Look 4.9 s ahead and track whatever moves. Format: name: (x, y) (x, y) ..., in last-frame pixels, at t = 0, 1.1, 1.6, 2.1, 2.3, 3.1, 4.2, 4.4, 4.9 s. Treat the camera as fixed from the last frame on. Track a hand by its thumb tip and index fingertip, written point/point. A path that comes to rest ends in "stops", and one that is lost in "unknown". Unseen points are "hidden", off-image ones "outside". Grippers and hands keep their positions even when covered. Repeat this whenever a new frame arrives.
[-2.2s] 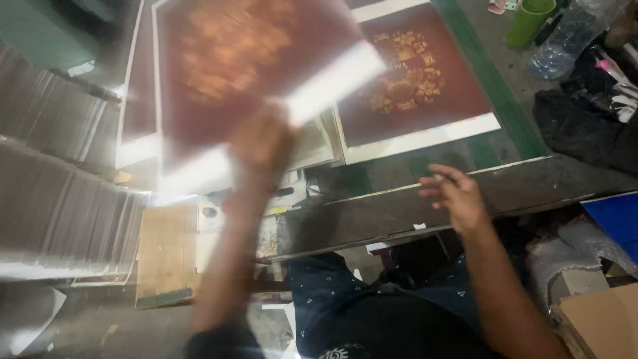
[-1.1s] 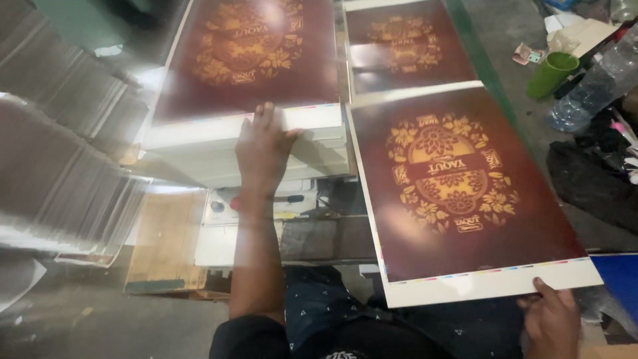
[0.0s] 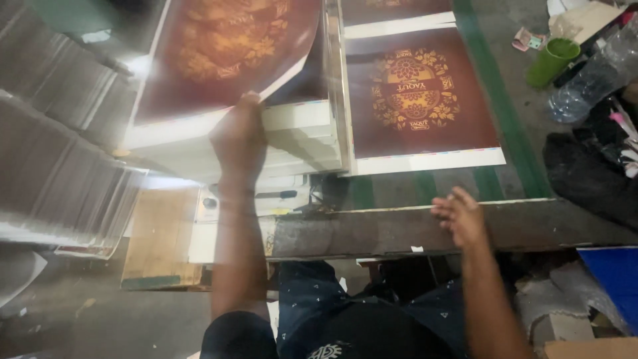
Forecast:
maroon sheet with gold print: (234, 30) (441, 155) (422, 135) (378, 30) (378, 30) (378, 30) (378, 30) hidden hidden
maroon sheet with gold print: (304, 85) (304, 85) (237, 60) (257, 42) (314, 65) (440, 170) (378, 39) stops
maroon sheet with gold print: hidden hidden hidden hidden (197, 47) (197, 47) (220, 45) (255, 63) (377, 113)
left hand: (255, 105)/(258, 101) (287, 141)/(257, 108) (268, 121)/(264, 124) (279, 118)/(278, 112) (365, 175)/(368, 157) (286, 142)/(255, 110) (243, 105)/(245, 103) (335, 156)/(340, 139) (314, 181)/(320, 167)
right hand: (450, 198)/(454, 189) (540, 273)/(551, 257) (496, 218)/(501, 209) (455, 204)/(464, 192) (428, 201)/(421, 190) (536, 270)/(547, 262) (469, 239)/(469, 229) (433, 212)/(429, 198) (509, 227)/(516, 210)

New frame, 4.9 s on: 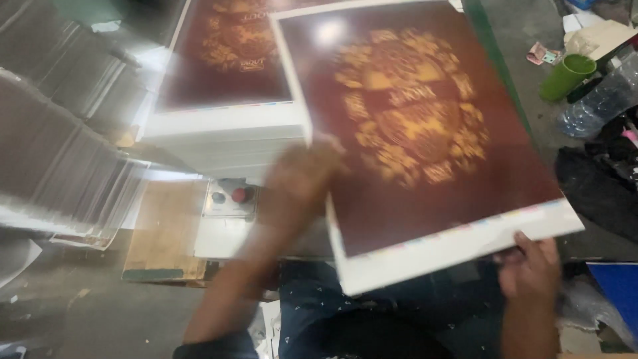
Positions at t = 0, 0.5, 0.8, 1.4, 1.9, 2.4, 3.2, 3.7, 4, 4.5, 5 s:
maroon sheet with gold print: (414, 108) (463, 186) (451, 161) (434, 50) (434, 50) (434, 50) (434, 50) (434, 50) hidden hidden hidden
maroon sheet with gold print: (237, 35) (237, 35) (274, 41) (266, 26) (379, 90) (468, 155) (446, 149) (440, 46) stops
maroon sheet with gold print: hidden hidden hidden (317, 78) (317, 78) (317, 78) (270, 54) (275, 49) (358, 72) (437, 141) (461, 183)
maroon sheet with gold print: hidden hidden hidden hidden hidden hidden hidden hidden (219, 44) (219, 44) (266, 36)
left hand: (334, 176)/(341, 162) (284, 133)/(264, 105) (263, 113)/(262, 106) (259, 95)/(258, 100) (417, 223)/(414, 187) (278, 128)/(262, 100) (274, 124)/(278, 116) (296, 112)/(298, 114) (398, 209)/(404, 183) (284, 145)/(263, 107) (255, 83)/(257, 86)
right hand: (518, 235)/(524, 219) (551, 300)/(557, 290) (523, 270)/(529, 257) (493, 230)/(500, 221) (468, 194)/(465, 177) (554, 281)/(552, 269) (494, 229)/(496, 220) (470, 231)/(480, 216) (440, 193)/(437, 184) (530, 268)/(535, 259) (553, 296)/(558, 292)

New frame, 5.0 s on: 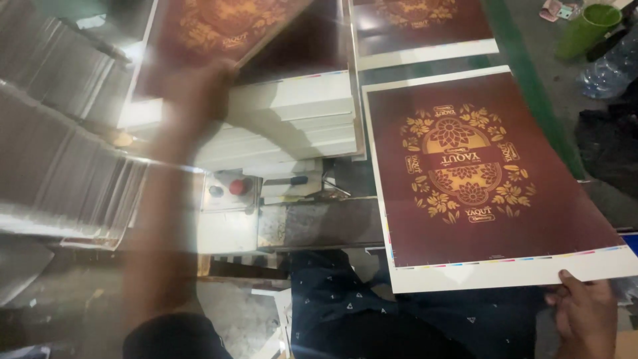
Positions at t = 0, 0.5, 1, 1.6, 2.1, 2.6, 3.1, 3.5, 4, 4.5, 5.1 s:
maroon sheet with gold print: (464, 163) (454, 107) (431, 42) (431, 42) (431, 42) (431, 42) (431, 42) hidden hidden hidden hidden
maroon sheet with gold print: (229, 20) (243, 29) (309, 141) (455, 133) (462, 183) (449, 113) (456, 39) stops
maroon sheet with gold print: (309, 50) (309, 50) (309, 50) (309, 50) (236, 48) (231, 50) (300, 83) (409, 96) (463, 171) (464, 157) (455, 35)
maroon sheet with gold print: hidden hidden hidden hidden hidden hidden (217, 11) (217, 11) (217, 11) (245, 50) (274, 59)
left hand: (229, 72)/(233, 75) (249, 95)/(252, 98) (377, 212)/(371, 195) (274, 123)/(226, 78) (261, 130)/(232, 123) (244, 109)/(248, 105) (384, 186)/(391, 165) (302, 128)/(290, 111) (247, 109)/(238, 104) (241, 120)/(244, 127) (302, 165)/(298, 157)
right hand: (563, 271)/(568, 266) (527, 179)/(531, 168) (439, 213)/(436, 191) (538, 252)/(553, 230) (561, 282)/(574, 269) (520, 183)/(527, 171) (455, 187)/(454, 147) (514, 214)/(518, 201) (558, 266)/(567, 248) (533, 241)/(541, 226) (487, 211)/(494, 195)

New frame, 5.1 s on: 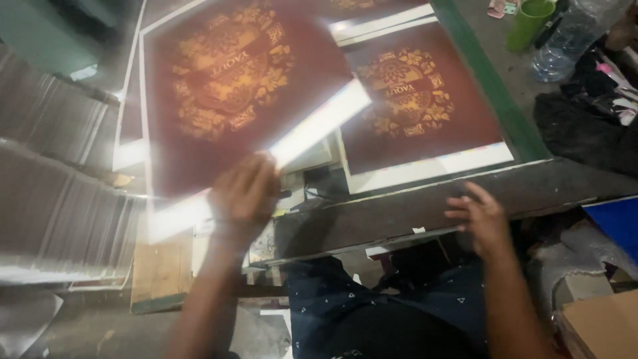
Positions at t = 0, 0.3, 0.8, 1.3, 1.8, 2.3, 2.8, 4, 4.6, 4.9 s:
maroon sheet with gold print: (234, 70) (309, 79) (403, 126) (434, 156) (409, 121) (387, 50) (387, 50) (387, 50) hidden hidden
maroon sheet with gold print: (132, 110) (132, 110) (132, 110) (209, 57) (225, 69) (263, 76) (361, 109) (415, 126) (450, 73) (450, 73)
maroon sheet with gold print: hidden hidden hidden hidden hidden (133, 67) (133, 67) (236, 111) (332, 111) (354, 117)
left hand: (278, 167)/(274, 160) (368, 217)/(372, 190) (242, 137)/(223, 105) (210, 114)/(212, 115) (250, 142)/(252, 145) (346, 203)/(350, 178) (258, 135)/(254, 118) (275, 193)/(272, 181) (375, 212)/(365, 200) (402, 247)/(388, 212)
right hand: (465, 198)/(470, 183) (410, 180)/(404, 171) (512, 225)/(518, 208) (529, 244)/(539, 233) (485, 186)/(492, 175) (427, 191)/(426, 174) (483, 207)/(485, 189) (496, 191)/(501, 181) (412, 216)/(405, 178) (447, 198)/(446, 181)

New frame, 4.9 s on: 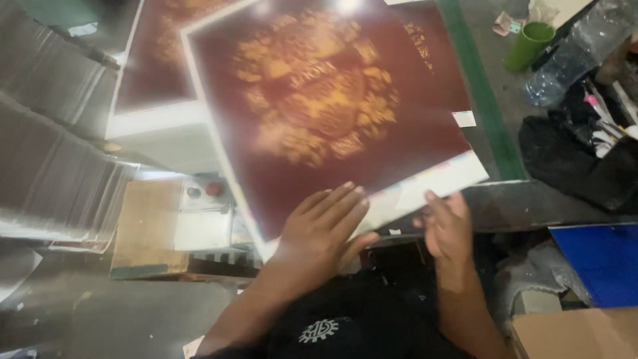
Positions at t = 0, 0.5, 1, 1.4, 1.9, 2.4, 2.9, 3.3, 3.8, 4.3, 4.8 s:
maroon sheet with gold print: (317, 90) (414, 133) (417, 150) (403, 112) (410, 79) (410, 79) (410, 79) hidden hidden hidden hidden
maroon sheet with gold print: (159, 50) (159, 50) (209, 58) (202, 59) (257, 74) (306, 107) (414, 148) (412, 87) outside stops
maroon sheet with gold print: hidden hidden hidden hidden (147, 72) (147, 72) (147, 72) (224, 39) outside outside outside
left hand: (373, 233)/(364, 198) (273, 127)/(235, 90) (260, 122)/(232, 111) (232, 84)/(234, 95) (360, 176)/(349, 162) (376, 221)/(367, 199) (293, 124)/(261, 87) (267, 107)/(244, 93) (250, 93)/(245, 89) (330, 101)/(326, 79) (330, 130)/(324, 95)
right hand: (429, 194)/(430, 177) (502, 245)/(511, 231) (496, 248)/(506, 236) (473, 186)/(481, 176) (414, 200)/(413, 180) (456, 209)/(463, 192) (506, 250)/(515, 241) (482, 215)/(487, 204) (460, 165)/(471, 164) (357, 116)/(347, 105) (382, 101)/(380, 99)

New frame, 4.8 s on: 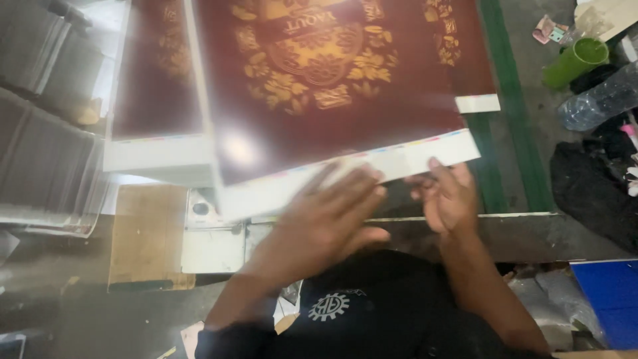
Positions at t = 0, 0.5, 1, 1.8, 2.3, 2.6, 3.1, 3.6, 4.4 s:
maroon sheet with gold print: (317, 45) (454, 105) (437, 125) (531, 66) (531, 66) (531, 66) (531, 66) (531, 66) hidden
maroon sheet with gold print: (159, 60) (159, 60) (235, 49) (321, 45) (448, 153) (456, 144) (479, 180) (506, 54) (506, 54)
maroon sheet with gold print: hidden hidden hidden (185, 80) (185, 80) (185, 80) (270, 79) (263, 54) (394, 87)
left hand: (385, 240)/(380, 191) (289, 174)/(258, 128) (253, 167)/(254, 158) (363, 171)/(352, 156) (370, 245)/(369, 229) (288, 187)/(239, 145) (272, 174)/(247, 148) (244, 140)/(243, 132) (305, 208)/(317, 194)
right hand: (432, 160)/(427, 150) (539, 235)/(547, 223) (518, 223)/(525, 209) (423, 184)/(420, 165) (474, 204)/(475, 198) (502, 243)/(506, 230) (493, 253)/(497, 239) (485, 202)/(489, 194) (478, 213)/(483, 199)

